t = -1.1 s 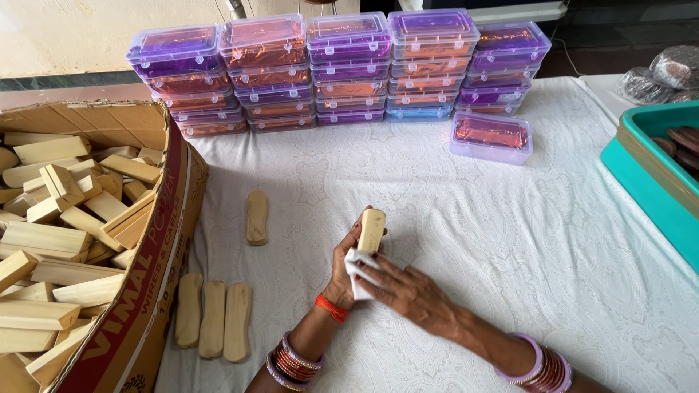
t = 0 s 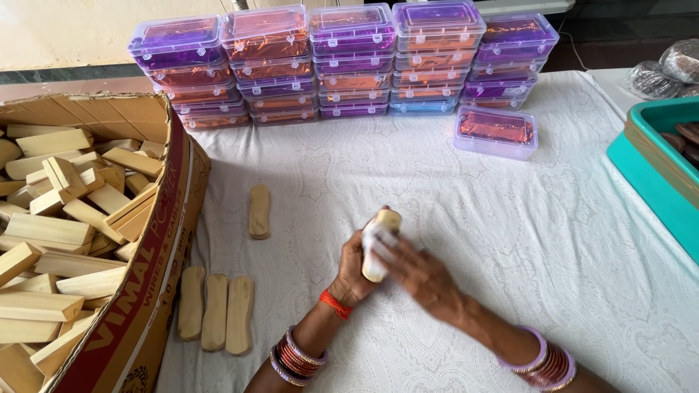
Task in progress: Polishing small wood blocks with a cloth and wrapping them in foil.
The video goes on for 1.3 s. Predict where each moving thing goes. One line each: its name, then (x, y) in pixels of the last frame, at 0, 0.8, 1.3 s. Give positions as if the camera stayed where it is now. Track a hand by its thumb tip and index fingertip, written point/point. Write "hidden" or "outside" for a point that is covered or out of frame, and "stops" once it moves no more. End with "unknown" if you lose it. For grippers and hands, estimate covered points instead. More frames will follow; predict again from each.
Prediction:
left hand: (370, 231)/(386, 214) (340, 215)/(383, 206) (340, 213)/(380, 210)

